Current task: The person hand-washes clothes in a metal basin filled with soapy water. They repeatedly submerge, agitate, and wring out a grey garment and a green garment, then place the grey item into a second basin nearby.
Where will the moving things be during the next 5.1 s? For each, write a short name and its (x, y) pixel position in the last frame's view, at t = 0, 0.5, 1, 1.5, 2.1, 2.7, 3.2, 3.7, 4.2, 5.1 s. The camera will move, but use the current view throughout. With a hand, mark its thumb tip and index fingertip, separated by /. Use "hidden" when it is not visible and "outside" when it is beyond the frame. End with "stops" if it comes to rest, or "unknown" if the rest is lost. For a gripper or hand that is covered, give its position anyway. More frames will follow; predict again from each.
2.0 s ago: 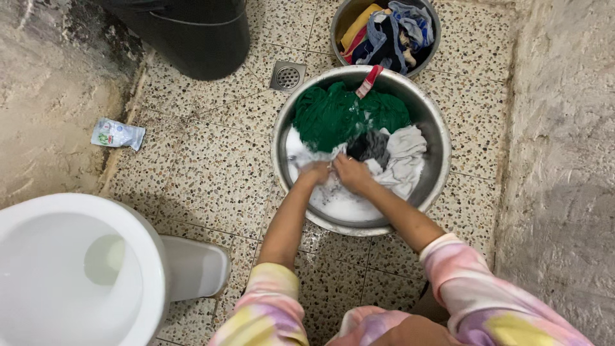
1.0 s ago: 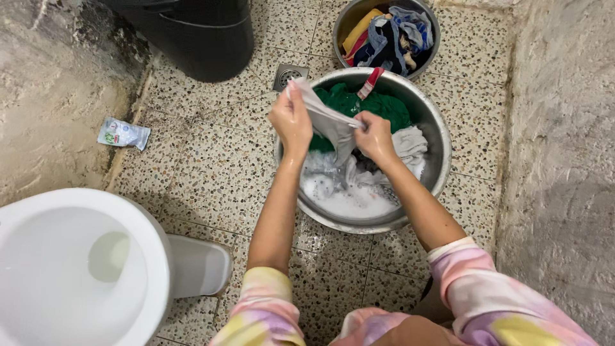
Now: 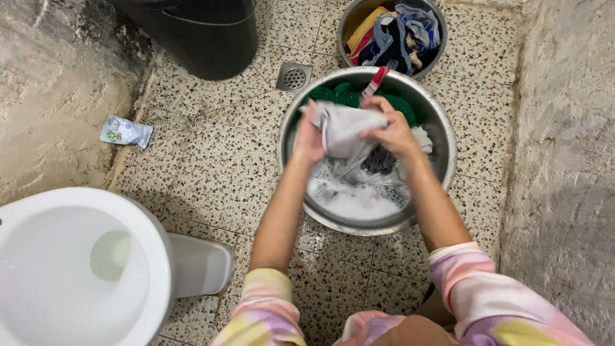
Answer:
light grey garment with blue trim: (346, 131) (357, 131) (360, 138) (365, 101) (374, 119) (343, 136) (356, 143) (361, 157) (341, 173) (346, 157)
left hand: (317, 109)/(333, 114) (354, 135)/(358, 138) (377, 153)/(368, 122) (342, 112)/(337, 110) (342, 167)/(342, 162) (315, 111)/(322, 121) (346, 134)/(353, 137) (319, 125)/(319, 127) (344, 191)/(341, 172) (338, 143)/(343, 127)
right hand: (362, 134)/(363, 122) (349, 114)/(357, 118) (351, 116)/(359, 117) (394, 65)/(395, 48) (399, 83)/(401, 74) (361, 159)/(363, 136) (346, 138)/(354, 132) (412, 125)/(418, 132) (357, 181)/(334, 169) (362, 165)/(363, 160)

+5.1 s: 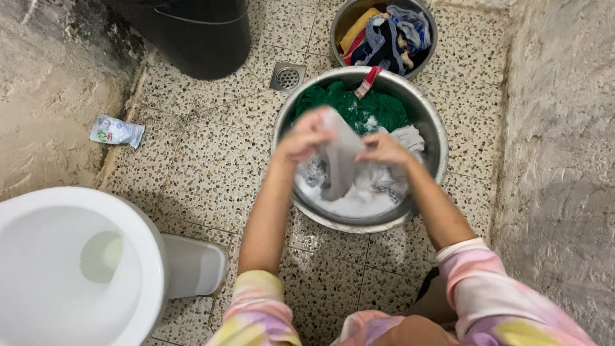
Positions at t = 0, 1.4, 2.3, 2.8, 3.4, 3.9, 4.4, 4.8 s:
light grey garment with blue trim: (340, 152) (343, 159) (335, 128) (340, 128) (346, 135) (350, 130) (351, 118) (362, 127)
left hand: (333, 138)/(337, 122) (342, 142)/(342, 145) (316, 115)/(340, 111) (327, 118)/(334, 122) (337, 109)/(338, 110) (355, 100)/(360, 92) (278, 76)/(286, 70) (318, 120)/(322, 106)
right hand: (356, 160)/(357, 155) (353, 145)/(348, 132) (354, 105)/(357, 99) (328, 124)/(337, 116) (358, 113)/(359, 113) (367, 131)/(356, 109) (446, 96)/(441, 97) (416, 91)/(413, 96)

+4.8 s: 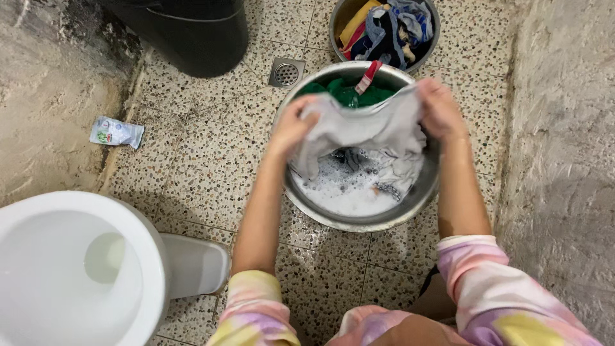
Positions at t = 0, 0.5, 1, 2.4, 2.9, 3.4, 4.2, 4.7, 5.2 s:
light grey garment with blue trim: (359, 127) (349, 142) (337, 149) (351, 124) (335, 145) (346, 129) (363, 126) (348, 112) (347, 154)
left hand: (314, 121)/(319, 107) (329, 173)/(341, 152) (325, 166)/(329, 164) (335, 85)/(344, 83) (318, 128)/(333, 125) (330, 128)/(337, 132) (353, 136)/(346, 106) (333, 103)/(320, 105) (330, 143)/(324, 146)
right hand: (415, 89)/(411, 94) (357, 156)/(351, 138) (350, 161)/(344, 139) (366, 125)/(350, 126) (337, 123)/(340, 116) (334, 126)/(339, 124) (371, 93)/(373, 86) (419, 46)/(421, 47) (367, 132)/(364, 128)

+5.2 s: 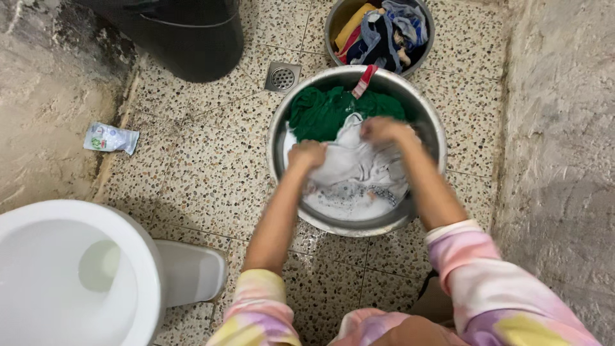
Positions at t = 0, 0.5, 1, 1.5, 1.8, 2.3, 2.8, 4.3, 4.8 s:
light grey garment with blue trim: (344, 157) (334, 160) (360, 120) (333, 129) (352, 114) (346, 126) (328, 125) (345, 26) (345, 26)
plain light grey garment: (392, 171) (392, 171) (392, 171) (392, 171) (392, 171) (392, 171) (392, 171) (394, 164) (368, 164)
left hand: (327, 146)/(322, 150) (330, 182)/(329, 180) (356, 99)/(360, 92) (315, 117)/(326, 120) (329, 119)/(343, 117) (325, 121)/(347, 121) (312, 111)/(317, 118) (348, 181)/(343, 164) (320, 160)/(320, 146)
right hand: (364, 135)/(361, 131) (337, 165)/(338, 152) (342, 168)/(339, 140) (338, 139)/(332, 123) (365, 99)/(358, 93) (358, 104)/(355, 83) (324, 119)/(333, 125) (374, 146)/(370, 134) (367, 135)/(367, 132)

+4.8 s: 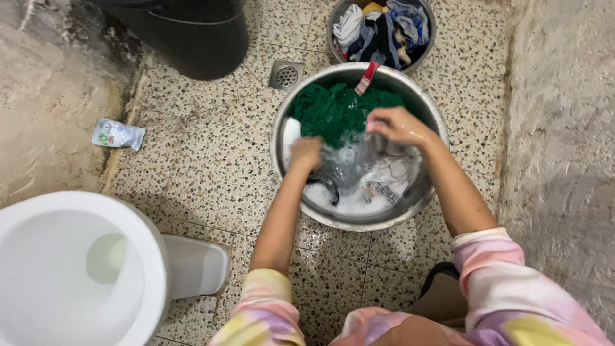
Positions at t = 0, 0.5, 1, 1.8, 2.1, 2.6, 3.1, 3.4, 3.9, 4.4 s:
plain light grey garment: (370, 156) (393, 105) (358, 149) (353, 124) (362, 105) (356, 125) (366, 118) (365, 143) (362, 146) (358, 144)
left hand: (322, 156)/(322, 142) (352, 134)/(350, 120) (339, 139)/(338, 127) (336, 103)/(344, 114) (312, 104)/(332, 105) (346, 126)/(353, 129) (311, 100)/(317, 100) (341, 137)/(345, 131) (340, 181)/(342, 173) (351, 138)/(352, 139)
right hand: (369, 131)/(369, 128) (469, 44)/(466, 43) (376, 130)/(375, 119) (347, 158)/(357, 123) (390, 116)/(382, 93) (347, 121)/(351, 127) (426, 86)/(424, 102) (385, 120)/(386, 119) (338, 157)/(345, 135) (351, 156)/(351, 125)

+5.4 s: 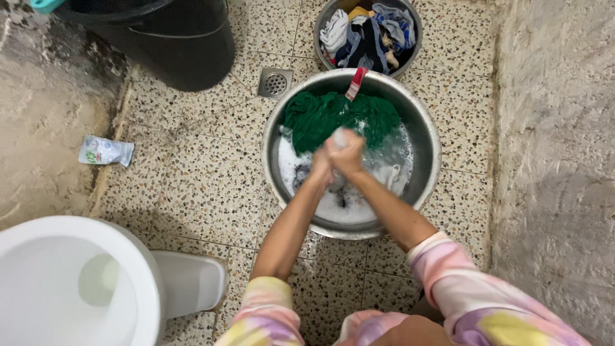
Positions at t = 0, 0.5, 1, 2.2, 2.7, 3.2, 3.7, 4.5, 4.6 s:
plain light grey garment: (339, 146) (352, 160) (387, 116) (358, 158) (340, 136) (347, 143) (352, 138) (354, 163) (350, 166)
left hand: (331, 143)/(340, 150) (350, 128)/(338, 100) (329, 139)/(330, 140) (352, 172)/(352, 169) (302, 104)/(316, 103) (340, 132)/(350, 132) (312, 111)/(330, 118) (347, 165)/(352, 151) (344, 168)/(351, 152)
right hand: (331, 139)/(336, 141) (349, 125)/(342, 121) (456, 50)/(448, 55) (370, 142)/(378, 141) (359, 151)/(360, 128) (338, 133)/(345, 131) (394, 95)/(393, 110) (361, 144)/(364, 140) (356, 147)/(363, 142)

